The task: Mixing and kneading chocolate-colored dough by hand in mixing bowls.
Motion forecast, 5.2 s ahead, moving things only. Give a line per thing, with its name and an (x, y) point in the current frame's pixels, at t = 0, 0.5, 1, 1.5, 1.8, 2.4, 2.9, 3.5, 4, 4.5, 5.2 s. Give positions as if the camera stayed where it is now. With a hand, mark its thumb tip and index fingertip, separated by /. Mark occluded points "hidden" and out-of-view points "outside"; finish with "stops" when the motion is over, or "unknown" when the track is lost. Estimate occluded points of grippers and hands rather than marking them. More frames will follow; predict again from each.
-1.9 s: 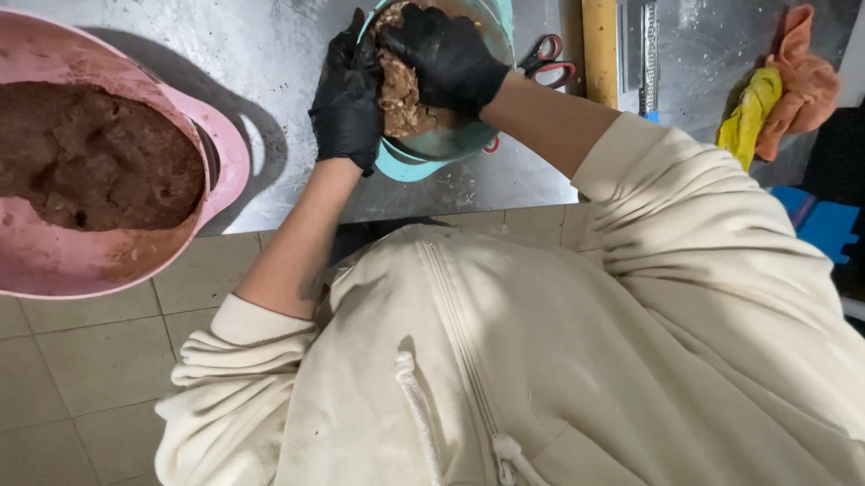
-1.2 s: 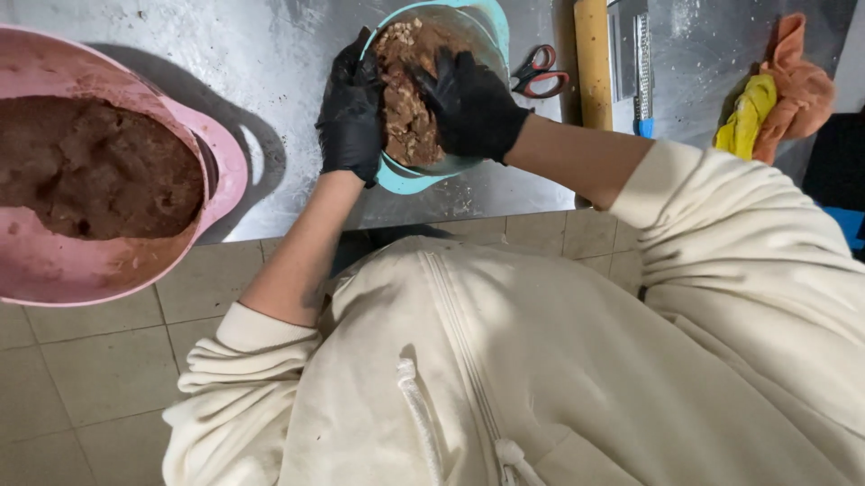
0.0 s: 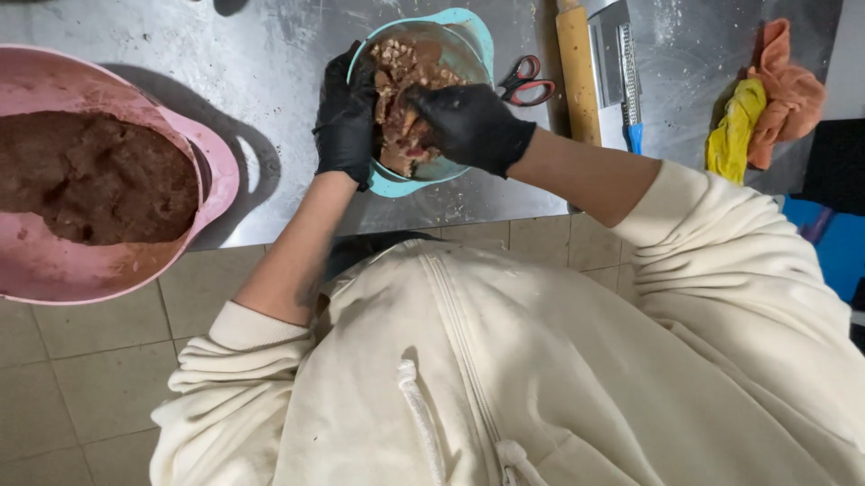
teal mixing bowl: (422, 100) (425, 91) (411, 99) (424, 89) (429, 81) (430, 99) (431, 113) (409, 115) (380, 110) (402, 125) (408, 104)
chocolate dough with nut pieces: (408, 103) (410, 88) (401, 100) (414, 109) (422, 101) (418, 118) (405, 131) (392, 119) (372, 114) (400, 115) (386, 101)
left hand: (371, 76)/(360, 49) (364, 82)/(353, 27) (357, 69)/(339, 39) (368, 77)/(363, 41) (374, 78)/(358, 28) (377, 78)/(354, 29) (385, 62)/(384, 23) (348, 134)/(298, 73) (314, 95)/(303, 66) (348, 77)/(352, 60) (346, 83)/(348, 67)
right hand: (432, 130)/(408, 87) (407, 114)/(405, 104) (407, 114)/(430, 58) (374, 88)/(386, 47) (368, 67)/(379, 39) (458, 127)/(417, 92) (427, 136)/(392, 78) (409, 112)/(392, 81) (414, 130)/(400, 94) (369, 133)/(366, 126) (370, 134)/(392, 50)

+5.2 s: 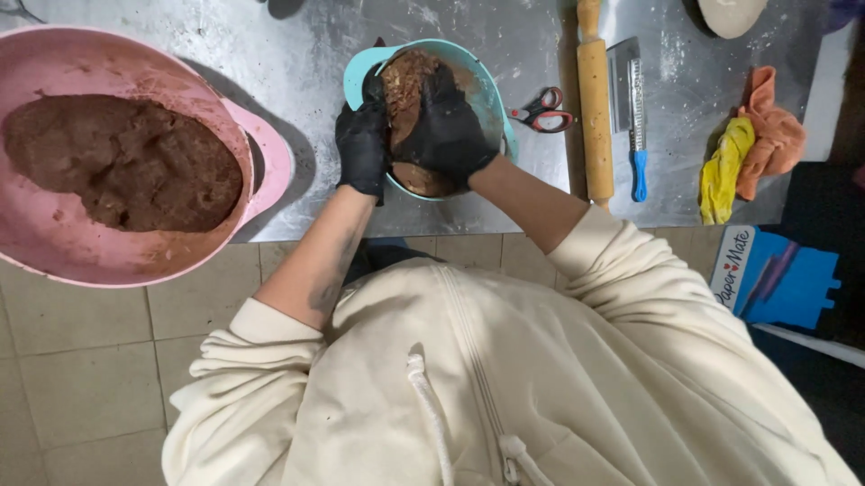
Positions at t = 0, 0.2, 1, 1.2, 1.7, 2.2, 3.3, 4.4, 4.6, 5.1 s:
teal mixing bowl: (435, 119) (436, 121) (434, 113) (439, 113) (440, 117) (431, 116) (435, 114) (441, 117) (449, 131) (459, 134)
chocolate dough with nut pieces: (414, 115) (420, 128) (419, 120) (414, 119) (421, 129) (424, 124) (428, 116) (426, 136) (426, 140) (431, 144)
left hand: (379, 94)/(381, 80) (375, 96)/(380, 85) (370, 84)/(374, 68) (376, 88)/(380, 70) (375, 93)/(378, 75) (371, 90)/(373, 69) (378, 98)/(375, 74) (380, 111)/(375, 78) (393, 106)/(387, 69) (405, 118)/(403, 90)
right hand: (395, 145)/(424, 67) (392, 127)/(405, 64) (429, 170)/(429, 96) (422, 165)/(418, 94) (424, 123)/(413, 71) (466, 120)/(448, 117) (462, 122)/(459, 92) (447, 135)/(443, 93) (451, 154)/(439, 133) (442, 145)/(439, 111)

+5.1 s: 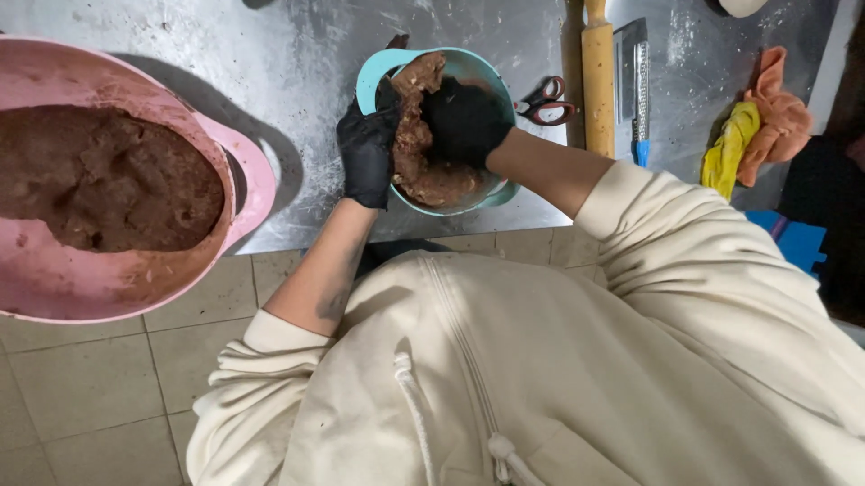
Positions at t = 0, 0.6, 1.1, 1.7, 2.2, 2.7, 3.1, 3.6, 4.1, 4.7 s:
teal mixing bowl: (445, 130) (427, 121) (438, 111) (420, 118) (420, 124) (420, 118) (428, 119) (427, 125) (415, 112) (415, 104)
chocolate dough with nut pieces: (419, 140) (417, 123) (420, 104) (404, 114) (413, 116) (413, 122) (424, 126) (416, 140) (407, 129) (402, 118)
left hand: (389, 116)/(385, 87) (368, 93)/(369, 78) (373, 102)/(370, 78) (360, 102)/(355, 78) (361, 94)/(365, 77) (364, 108)/(358, 80) (371, 100)/(364, 78) (364, 102)/(359, 77) (351, 87)/(351, 65) (359, 87)/(350, 66)
right hand: (430, 141)/(425, 106) (460, 160)/(433, 129) (415, 146)/(413, 138) (401, 140)/(383, 114) (397, 152)/(398, 138) (440, 118)/(438, 88) (410, 81)/(392, 69) (405, 126)/(386, 94) (434, 166)/(412, 104) (401, 143)/(389, 91)

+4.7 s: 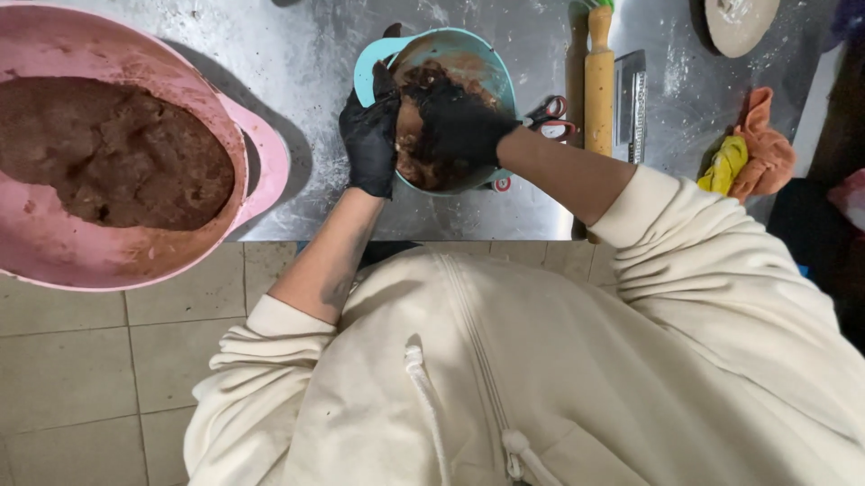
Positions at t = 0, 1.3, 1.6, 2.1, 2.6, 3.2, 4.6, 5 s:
teal mixing bowl: (446, 111) (452, 103) (440, 109) (441, 111) (475, 120) (470, 111) stops
chocolate dough with nut pieces: (426, 124) (453, 101) (426, 122) (437, 126) (455, 122) (447, 113) (453, 111) (447, 107)
left hand: (394, 88)/(387, 67) (393, 106)/(393, 91) (385, 98)/(374, 72) (383, 103)/(367, 69) (421, 93)/(414, 66) (412, 108)/(409, 86) (416, 107)/(405, 80) (412, 106)/(408, 77)
right hand: (422, 149)/(416, 97) (398, 113)/(385, 61) (406, 99)/(409, 53) (472, 150)/(453, 125) (457, 150)/(445, 126) (462, 141)/(454, 124) (475, 132)/(472, 115) (455, 140)/(454, 129)

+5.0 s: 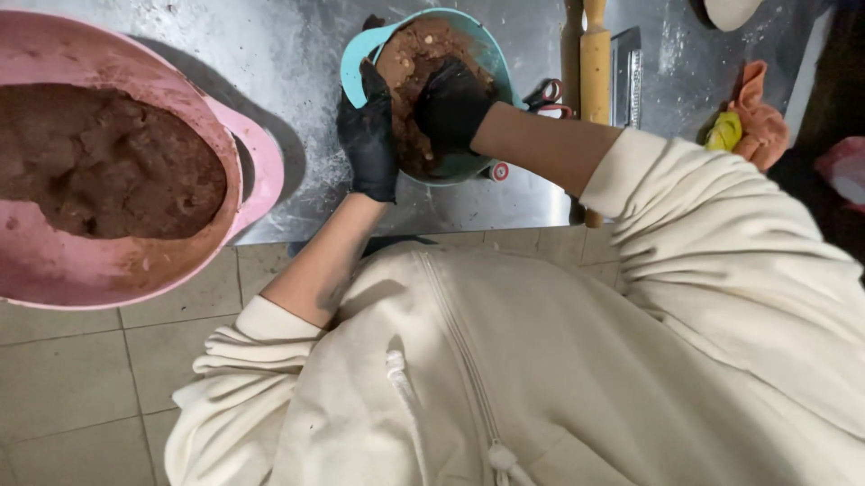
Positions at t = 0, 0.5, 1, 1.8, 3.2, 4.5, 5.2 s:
teal mixing bowl: (439, 96) (431, 95) (436, 103) (411, 106) (445, 100) (421, 101) (431, 92)
chocolate dough with nut pieces: (422, 92) (426, 94) (432, 105) (416, 104) (439, 121) (429, 95) (428, 89)
left hand: (378, 91)/(373, 61) (374, 84)/(370, 62) (380, 99)/(369, 70) (351, 68)/(333, 28) (412, 113)/(406, 84) (377, 85)/(368, 53) (380, 79)/(372, 61)
right hand: (432, 127)/(430, 115) (454, 76)/(457, 49) (432, 53)/(416, 39) (427, 47)/(400, 34) (424, 94)/(398, 53) (466, 130)/(457, 113) (449, 120)/(435, 105)

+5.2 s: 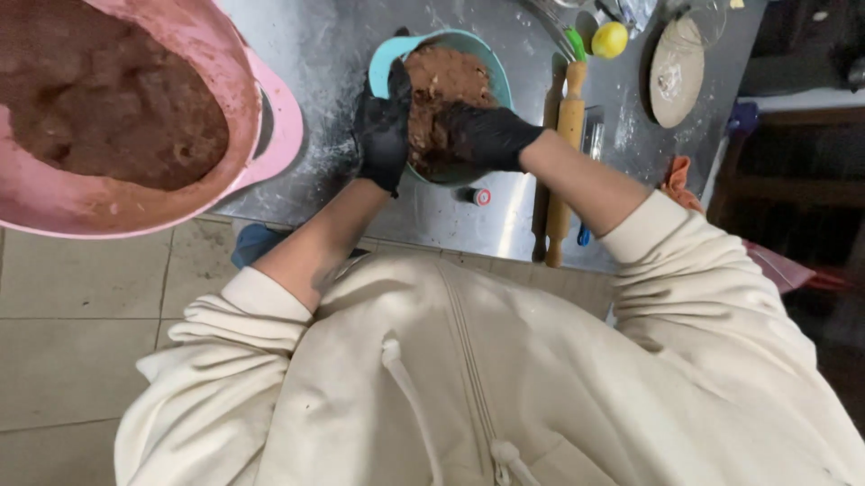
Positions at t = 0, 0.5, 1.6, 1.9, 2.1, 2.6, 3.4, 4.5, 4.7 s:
teal mixing bowl: (450, 107) (461, 114) (463, 119) (464, 124) (457, 115) (471, 131) (459, 112) (455, 105) (456, 114)
chocolate dough with nut pieces: (443, 105) (458, 93) (454, 117) (451, 124) (440, 125) (449, 129) (438, 117) (436, 109) (437, 116)
left hand: (406, 84)/(402, 66) (422, 122)/(422, 115) (425, 106)/(426, 84) (421, 104)/(420, 82) (413, 93)/(416, 85) (435, 99)/(432, 84) (413, 76)/(413, 56) (405, 80)/(402, 50) (409, 84)/(404, 60)
right hand: (457, 137)/(446, 120) (422, 146)/(413, 125) (492, 91)/(487, 81) (469, 94)/(470, 74) (457, 144)/(462, 109) (435, 160)/(423, 126) (439, 107)/(429, 80) (471, 106)/(474, 79) (465, 84)/(459, 58)

